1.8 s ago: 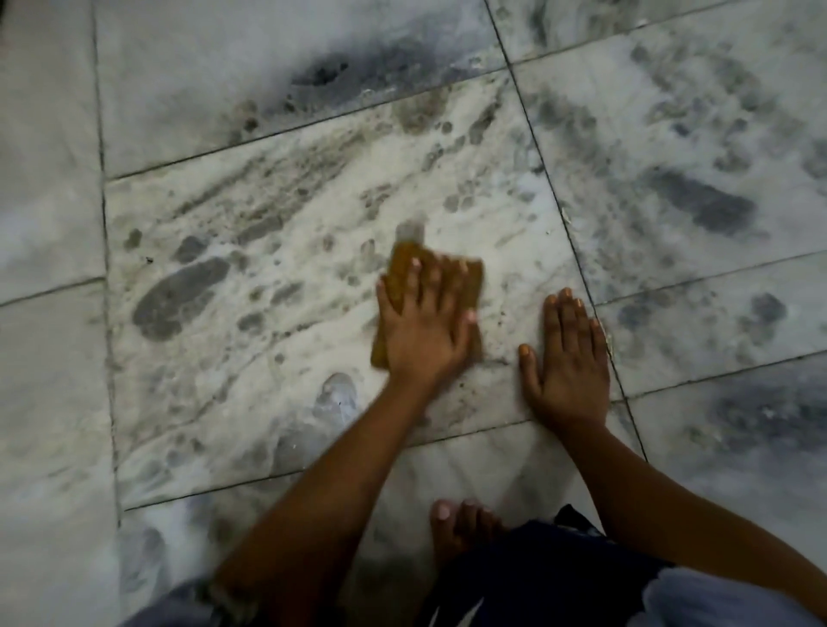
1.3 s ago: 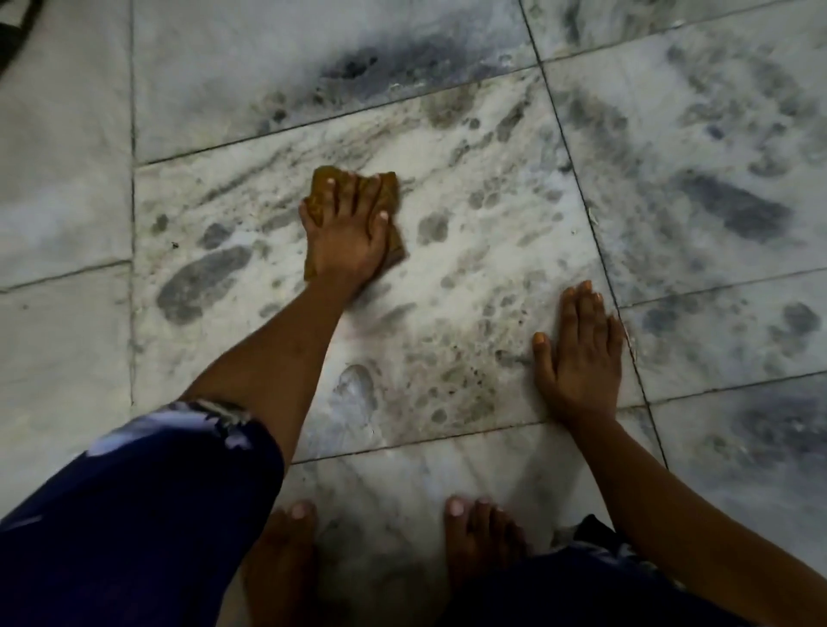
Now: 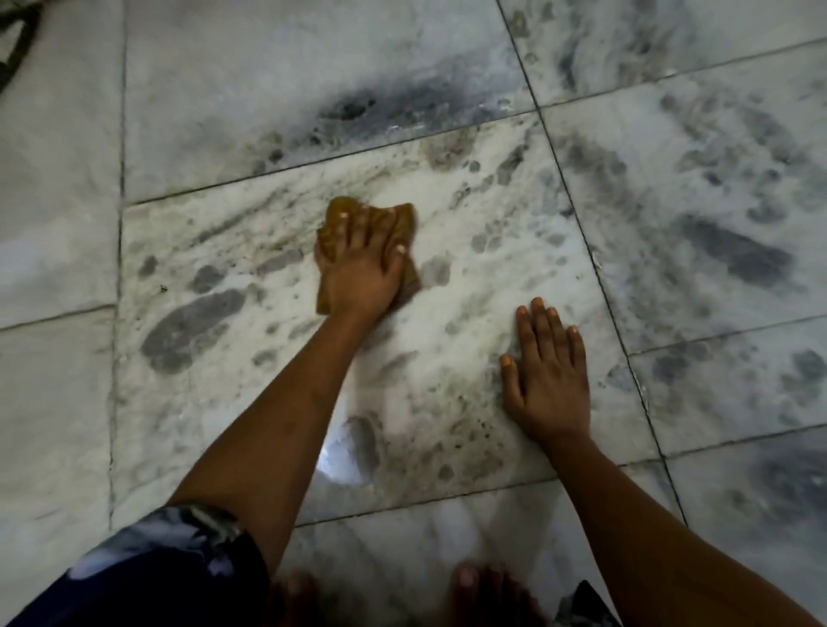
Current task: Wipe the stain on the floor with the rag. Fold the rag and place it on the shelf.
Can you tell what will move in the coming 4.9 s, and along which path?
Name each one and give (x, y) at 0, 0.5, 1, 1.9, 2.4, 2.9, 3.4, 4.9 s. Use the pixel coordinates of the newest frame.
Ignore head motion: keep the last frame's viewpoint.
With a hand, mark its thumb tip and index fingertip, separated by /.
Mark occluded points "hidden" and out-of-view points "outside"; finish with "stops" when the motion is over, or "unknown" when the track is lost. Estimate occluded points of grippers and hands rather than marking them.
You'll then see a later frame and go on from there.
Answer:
mustard-yellow patterned rag: (367, 253) (402, 349) (322, 353) (274, 372) (283, 282) (143, 138) hidden hidden
left hand: (400, 247)/(391, 213) (451, 365)/(441, 322) (337, 383)/(356, 331) (254, 342)/(280, 311) (262, 254)/(285, 230) (119, 104)/(140, 70) unknown
right hand: (506, 353)/(524, 307) (506, 355)/(522, 314) (497, 359)/(519, 309) (406, 341)/(434, 284) (374, 253)/(398, 213) (203, 36)/(278, 31) unknown

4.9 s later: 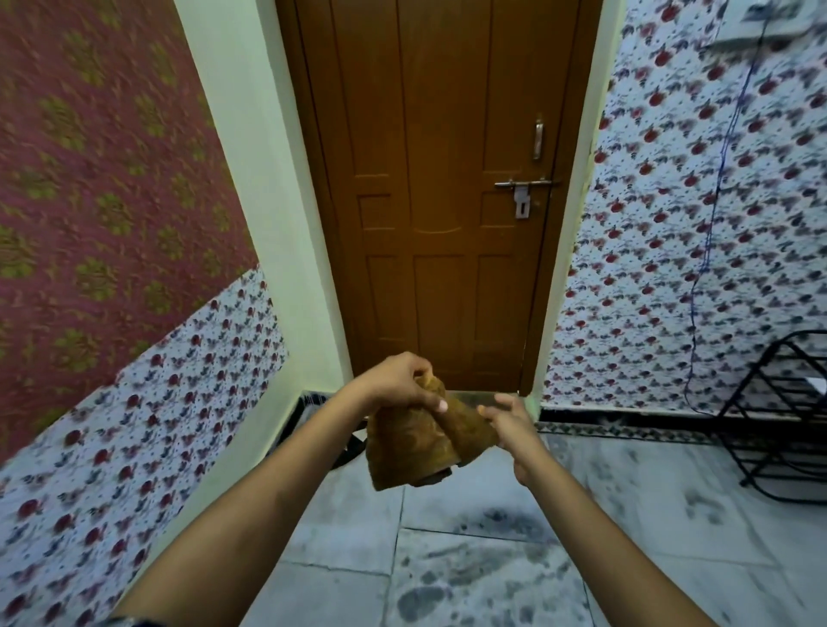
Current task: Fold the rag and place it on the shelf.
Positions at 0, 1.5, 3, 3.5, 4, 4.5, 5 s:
mustard-yellow patterned rag: (424, 436) (515, 382) (497, 402) (491, 398) (520, 412) (496, 415) (502, 383)
left hand: (449, 403)/(435, 391) (497, 318)/(493, 326) (451, 359)/(466, 340) (441, 361)/(458, 335) (535, 390)/(530, 370) (497, 383)/(501, 377) (476, 365)/(489, 352)
right hand: (480, 407)/(487, 394) (540, 362)/(540, 356) (532, 417)/(525, 405) (536, 415)/(529, 393) (572, 360)/(504, 374) (578, 352)/(498, 380) (555, 370)/(522, 394)

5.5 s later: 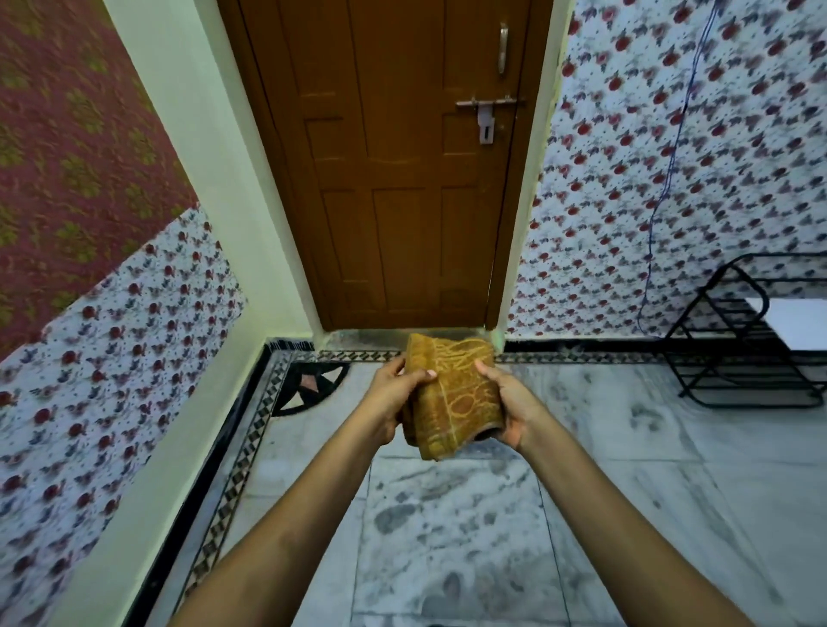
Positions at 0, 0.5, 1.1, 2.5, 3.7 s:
mustard-yellow patterned rag: (451, 393) (501, 419) (753, 365) outside (818, 308)
left hand: (435, 370)/(425, 359) (472, 392)/(481, 390) (733, 333)/(715, 326) outside (809, 302)/(793, 298)
right hand: (468, 362)/(456, 377) (519, 392)/(507, 406) (780, 337)/(758, 352) outside outside/(819, 306)

